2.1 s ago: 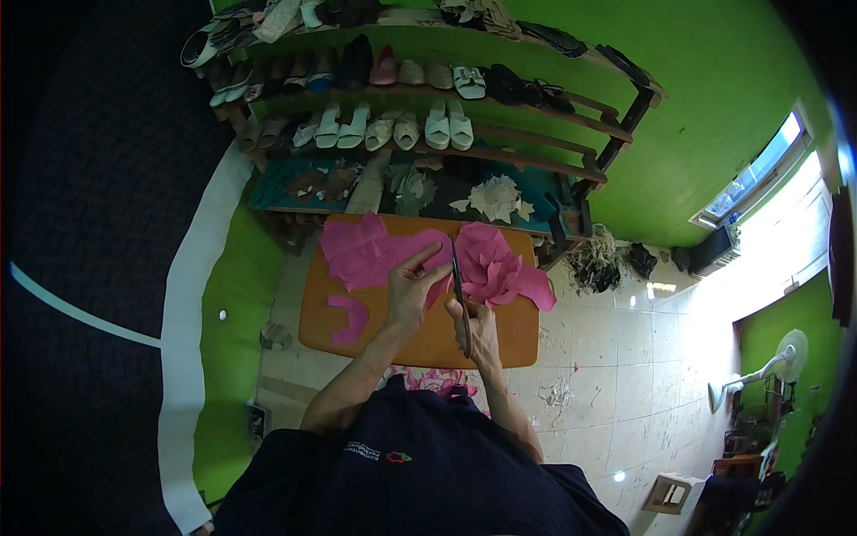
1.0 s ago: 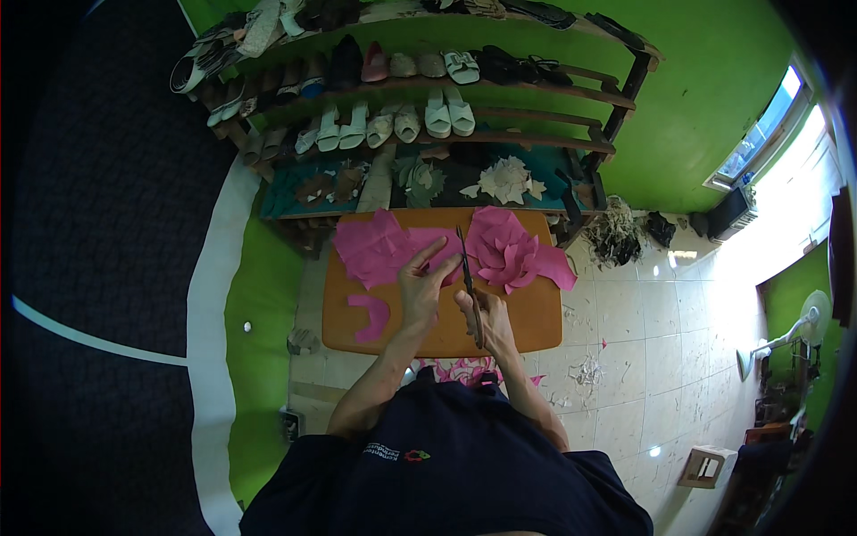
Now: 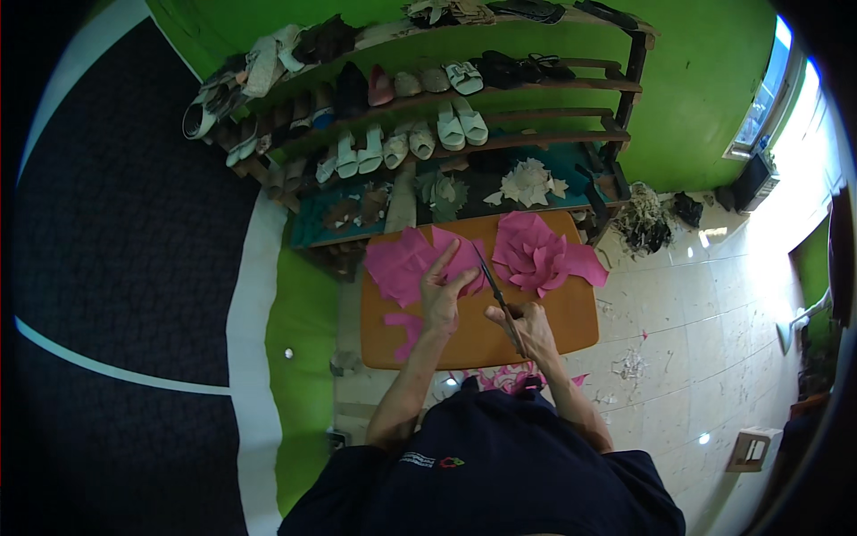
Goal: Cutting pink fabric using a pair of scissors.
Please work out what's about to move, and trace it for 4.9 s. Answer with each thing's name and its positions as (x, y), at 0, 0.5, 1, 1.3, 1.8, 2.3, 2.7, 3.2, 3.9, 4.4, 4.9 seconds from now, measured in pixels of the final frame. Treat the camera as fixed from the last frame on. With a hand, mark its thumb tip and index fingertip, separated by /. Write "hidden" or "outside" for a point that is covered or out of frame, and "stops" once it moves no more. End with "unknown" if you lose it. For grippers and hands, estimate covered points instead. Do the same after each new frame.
large metal scissors: (498, 295) (495, 296) (499, 297) (499, 299) (501, 296) (504, 297) (503, 302) (502, 321) (498, 319) (495, 297) (495, 297)
curved pink fabric piece: (462, 260) (467, 262) (470, 268) (469, 271) (477, 281) (477, 286) (471, 291) (461, 312) (447, 280) (459, 261) (459, 256)
left hand: (474, 273)/(459, 243) (474, 270)/(463, 246) (477, 278)/(470, 254) (475, 278)/(468, 254) (485, 285)/(477, 260) (488, 288)/(482, 262) (483, 291)/(478, 266) (464, 303)/(461, 278) (455, 280)/(449, 263) (478, 273)/(464, 248) (475, 270)/(461, 247)
right hand: (486, 310)/(514, 332) (484, 312)/(504, 333) (489, 312)/(512, 334) (493, 315)/(513, 339) (492, 311)/(506, 330) (492, 310)/(512, 332) (492, 315)/(512, 335) (494, 335)/(515, 355) (490, 333)/(505, 346) (486, 314)/(500, 330) (488, 311)/(506, 334)

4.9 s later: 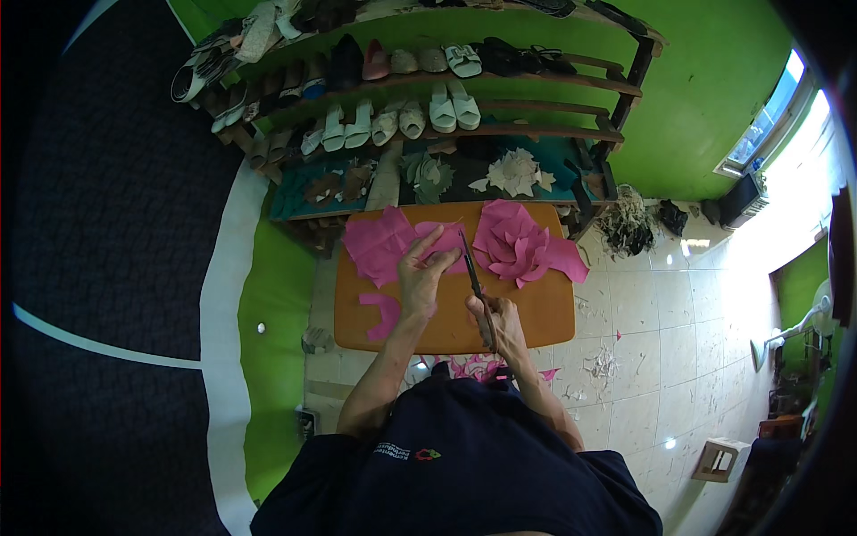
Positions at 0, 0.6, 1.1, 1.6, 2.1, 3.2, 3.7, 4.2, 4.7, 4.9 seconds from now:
large metal scissors: (475, 284) (477, 284) (482, 290) (482, 291) (484, 294) (486, 300) (487, 299) (485, 293) (482, 302) (482, 302)
curved pink fabric piece: (442, 239) (437, 229) (442, 221) (462, 224) (462, 229) (471, 254) (477, 263) (478, 262) (475, 273) (475, 275)
left hand: (456, 255)/(445, 230) (451, 255)/(440, 224) (450, 258)/(443, 225) (455, 267)/(455, 232) (451, 261)/(453, 231) (456, 269)/(464, 240) (462, 270)/(466, 239) (464, 269)/(458, 239) (453, 274)/(461, 243) (456, 277)/(463, 245)
right hand: (467, 298)/(484, 322) (469, 299)/(489, 325) (475, 304)/(496, 329) (477, 306)/(495, 327) (478, 310)/(501, 331) (484, 307)/(495, 330) (488, 303)/(494, 326) (481, 303)/(494, 327) (486, 311)/(496, 335) (486, 309)/(497, 333)

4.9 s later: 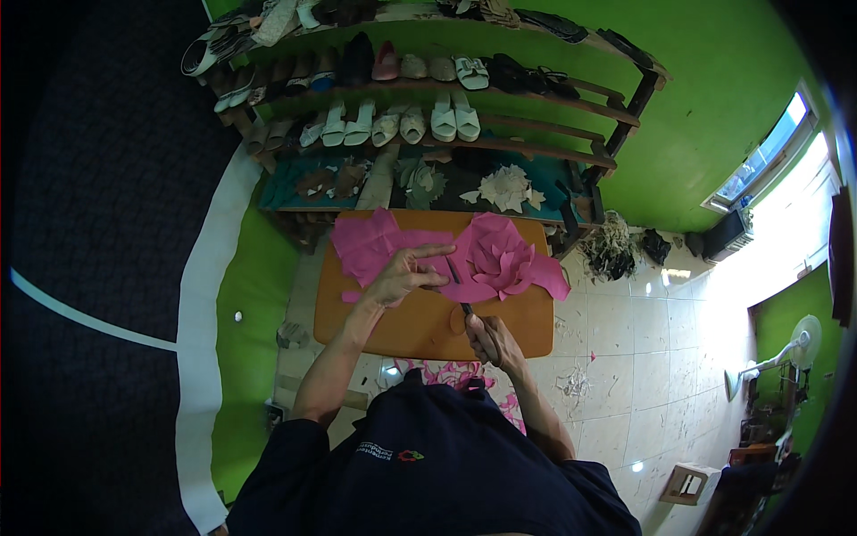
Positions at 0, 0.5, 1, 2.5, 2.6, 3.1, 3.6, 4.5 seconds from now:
curved pink fabric piece: (463, 281) (464, 280) (468, 272) (467, 275) (464, 279) (463, 293) (463, 300) (443, 325)
left hand: (444, 282)/(454, 251) (443, 275)/(448, 249) (447, 274)/(445, 246) (450, 275)/(439, 252) (448, 273)/(438, 251) (454, 280)/(449, 261) (452, 282)/(450, 261) (437, 306)/(445, 288)
right hand: (471, 315)/(479, 341) (471, 315)/(480, 341) (471, 312)/(481, 341) (459, 307)/(469, 333) (457, 309)/(468, 334) (460, 304)/(466, 329) (460, 309)/(469, 335) (459, 332)/(479, 358)

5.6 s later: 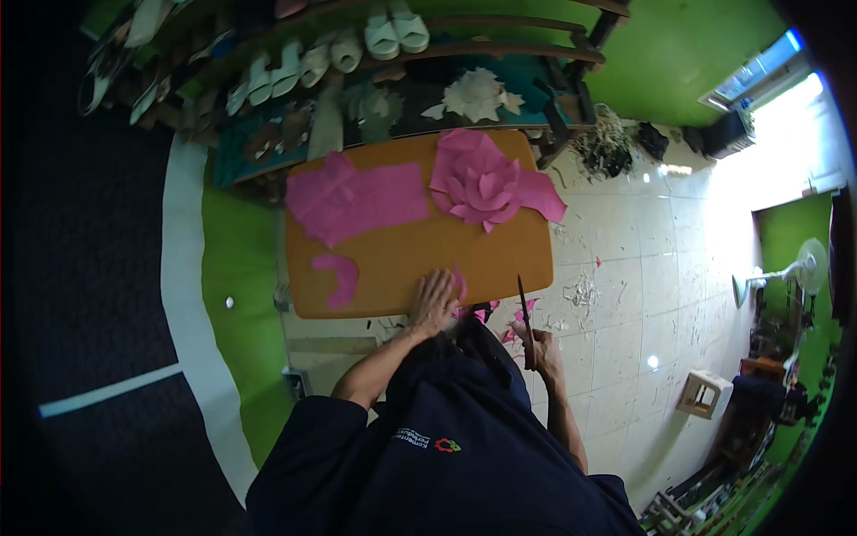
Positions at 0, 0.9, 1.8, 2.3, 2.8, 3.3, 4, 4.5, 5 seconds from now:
large metal scissors: (526, 319) (472, 295) (438, 262) (437, 260) (437, 260) (440, 260) (436, 263) (438, 253) (436, 254)
curved pink fabric piece: (344, 277) (330, 281) (372, 196) (371, 198) (369, 199) (370, 198) (370, 207) (383, 215) (379, 212)
left hand: (453, 300)/(449, 277) (356, 291)/(351, 287) (409, 221)/(393, 186) (407, 224)/(390, 187) (409, 224)/(391, 188) (415, 231)/(399, 192) (387, 220)/(376, 184) (411, 228)/(395, 190) (406, 226)/(390, 188)
right hand: (515, 326)/(522, 346) (467, 308)/(478, 315) (425, 282)/(444, 292) (422, 283)/(452, 294) (425, 285)/(453, 298) (422, 279)/(449, 291) (424, 285)/(455, 302) (420, 272)/(442, 280) (421, 277)/(449, 291)

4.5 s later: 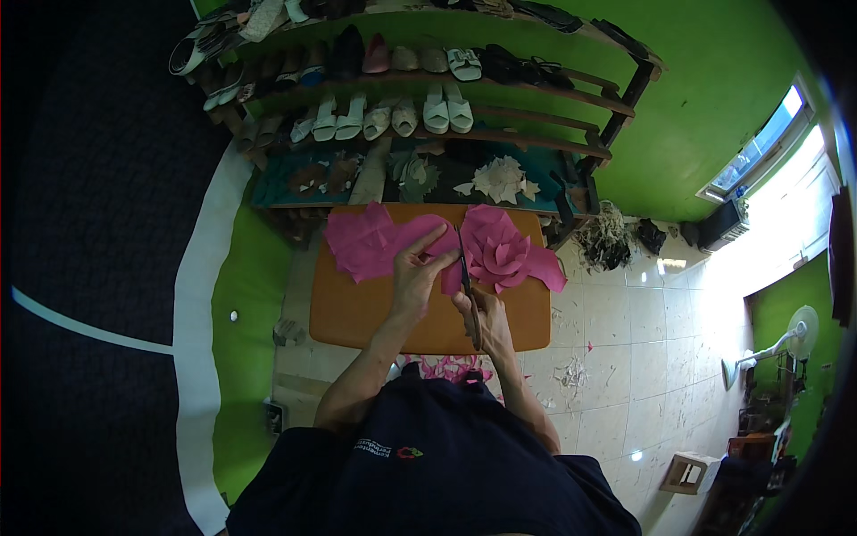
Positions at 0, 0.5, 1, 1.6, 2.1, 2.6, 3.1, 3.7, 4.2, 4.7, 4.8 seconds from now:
curved pink fabric piece: (439, 237) (436, 235) (441, 245) (438, 246) (430, 244) (435, 249) (429, 249) (431, 256) stops
right hand: (453, 294)/(465, 312) (454, 297)/(469, 321) (453, 295)/(460, 311) (454, 296)/(468, 318) (452, 302)/(461, 324) (451, 293)/(464, 316) (451, 298)/(470, 324) (449, 304)/(468, 326) (454, 307)/(477, 329) (449, 309)/(464, 332) (449, 305)/(463, 330)

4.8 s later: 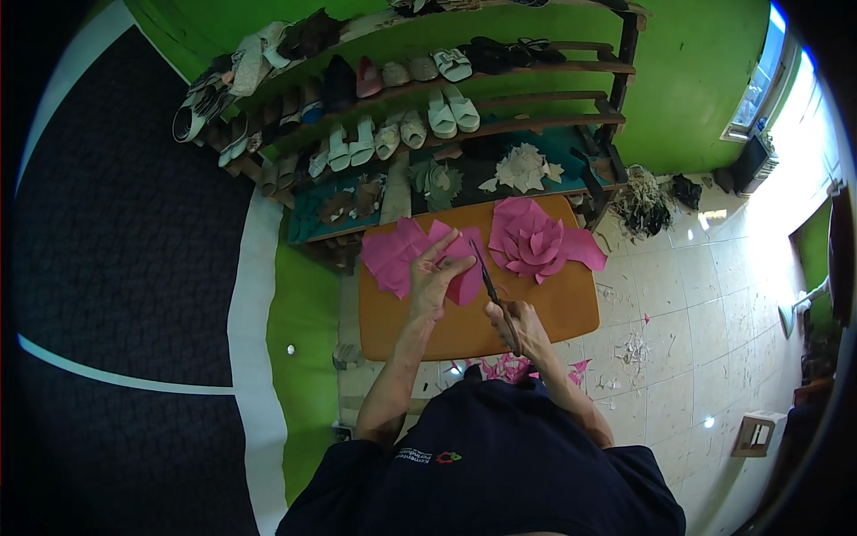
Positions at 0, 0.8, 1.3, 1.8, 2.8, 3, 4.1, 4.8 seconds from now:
large metal scissors: (491, 291) (496, 295) (495, 290) (497, 294) (500, 338) (501, 332) (487, 292) (488, 288)
curved pink fabric piece: (459, 263) (458, 264) (467, 274) (463, 278) (443, 314) (431, 307) (444, 243) (442, 236)
left hand: (470, 263)/(458, 234) (469, 262)/(455, 231) (478, 270)/(465, 234) (473, 273)/(463, 242) (434, 316)/(427, 308) (425, 307)/(418, 296) (461, 263)/(452, 239) (461, 259)/(453, 235)
right hand: (484, 306)/(504, 328) (488, 309)/(515, 332) (486, 304)/(506, 328) (486, 307)/(511, 333) (493, 349)/(505, 358) (493, 343)/(505, 349) (475, 305)/(497, 323) (476, 301)/(499, 319)

